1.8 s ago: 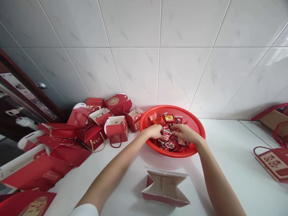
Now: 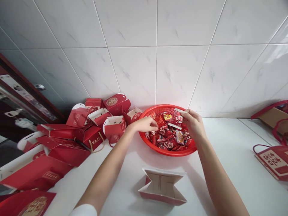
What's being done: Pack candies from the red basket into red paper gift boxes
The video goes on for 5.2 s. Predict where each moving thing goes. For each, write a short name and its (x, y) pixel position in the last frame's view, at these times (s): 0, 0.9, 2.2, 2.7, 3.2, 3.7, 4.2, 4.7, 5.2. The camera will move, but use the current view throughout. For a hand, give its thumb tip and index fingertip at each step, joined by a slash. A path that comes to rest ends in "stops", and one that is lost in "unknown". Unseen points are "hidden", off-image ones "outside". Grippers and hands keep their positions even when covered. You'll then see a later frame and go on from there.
red snack packet with white ends: (177, 119) (180, 120) (179, 117) (179, 119) (172, 122) (171, 119) (177, 115) (172, 117) (172, 117)
left hand: (158, 129)/(158, 132) (164, 128)/(167, 119) (168, 118)/(164, 124) (165, 118)/(164, 119) (168, 119)/(168, 125) (169, 120)/(169, 126) (167, 122)/(169, 118) (171, 124)/(171, 119) (168, 120)/(170, 119)
right hand: (179, 112)/(184, 118) (180, 110)/(179, 115) (172, 120)/(175, 114) (180, 113)/(173, 112) (168, 126)/(166, 112) (170, 120)/(172, 121) (176, 112)/(179, 113) (169, 118)/(170, 114) (170, 120)/(170, 117)

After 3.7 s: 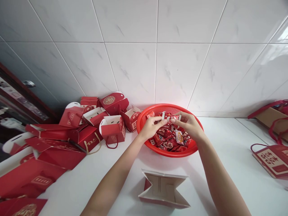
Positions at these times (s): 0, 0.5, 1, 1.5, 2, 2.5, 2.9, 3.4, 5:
red snack packet with white ends: (171, 118) (178, 114) (172, 117) (172, 117) (171, 117) (171, 117) (172, 115) (170, 115) (178, 115)
left hand: (170, 120)/(169, 126) (166, 122)/(169, 118) (171, 124)/(171, 119) (168, 120)/(170, 119) (168, 120)/(169, 120) (168, 120)/(169, 121) (166, 119)/(167, 119) (170, 122)/(169, 118) (168, 147)/(168, 150)
right hand: (170, 120)/(172, 120) (177, 112)/(179, 112) (170, 118)/(170, 114) (170, 120)/(170, 116) (172, 121)/(176, 126) (174, 119)/(173, 123) (174, 116)/(172, 120) (170, 115)/(170, 121) (179, 117)/(182, 123)

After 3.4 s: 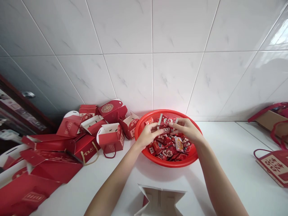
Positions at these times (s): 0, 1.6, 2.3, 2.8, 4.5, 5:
red snack packet with white ends: (168, 122) (176, 122) (178, 122) (174, 124) stops
red candy with round white emblem: hidden (163, 150) (157, 138) hidden hidden hidden
left hand: (168, 129)/(168, 125) (168, 155)/(168, 158) (152, 134)/(159, 135) (157, 152)/(163, 149) (156, 160)/(155, 155) (155, 156)/(155, 154)
right hand: (168, 122)/(168, 128) (176, 124)/(180, 130) (176, 122)/(179, 127) (172, 124)/(176, 129) (173, 124)/(182, 131) (173, 123)/(180, 130)

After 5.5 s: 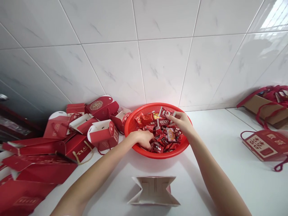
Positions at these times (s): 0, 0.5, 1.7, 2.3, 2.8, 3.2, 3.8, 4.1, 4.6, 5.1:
small red and cream candy packet: hidden hidden (159, 150) (157, 147) (157, 134) (154, 129) (152, 125) (150, 125) (151, 126) (148, 123)
left hand: (149, 150)/(150, 148) (148, 152)/(145, 147) (156, 157)/(153, 150) (153, 155)/(158, 145) (153, 134)/(158, 121) (154, 129)/(158, 124) (153, 128)/(153, 117) (153, 129)/(153, 116) (153, 130)/(153, 117) (150, 126)/(148, 124)

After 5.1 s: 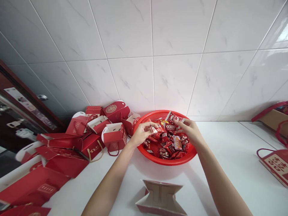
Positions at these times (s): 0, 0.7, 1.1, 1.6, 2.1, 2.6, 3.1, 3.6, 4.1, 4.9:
red snack packet with white ends: (174, 119) (173, 121) (164, 125) (156, 120) (155, 120) (156, 122) (158, 123) (159, 124) (161, 123) (158, 122)
small red and cream candy packet: (157, 129) (156, 143) hidden hidden hidden hidden hidden hidden hidden hidden
small dark wrapped candy: hidden hidden hidden (171, 144) (174, 130) (176, 126) (171, 126) (165, 128) (163, 127) (159, 126)
left hand: (159, 132)/(157, 130) (159, 141)/(161, 137) (166, 127)/(166, 128) (157, 121)/(157, 125) (156, 120)/(155, 126) (159, 123)/(158, 125) (162, 125)/(159, 129) (160, 124)/(156, 132) (162, 125)/(155, 134) (156, 121)/(149, 131)
right hand: (173, 120)/(173, 124) (172, 122)/(174, 127) (166, 129)/(163, 127) (173, 147)/(171, 147) (174, 129)/(176, 132) (177, 128)/(175, 123) (171, 127)/(171, 124) (167, 130)/(167, 128) (166, 130)/(167, 129) (175, 141)/(170, 134)

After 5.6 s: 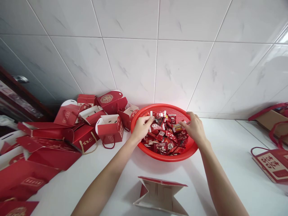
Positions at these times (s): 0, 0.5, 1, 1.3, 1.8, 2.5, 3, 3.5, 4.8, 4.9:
red candy with oval white label: hidden hidden hidden hidden hidden (168, 132) (167, 139) (167, 144) stops
right hand: (180, 120)/(183, 114) (178, 137)/(173, 142) (178, 144)/(169, 143) (177, 145)/(174, 149) (175, 146)/(170, 144) (170, 130)/(171, 135) (165, 133)/(173, 138) (175, 138)/(165, 134) (170, 142)/(168, 142) (170, 136)/(168, 138)

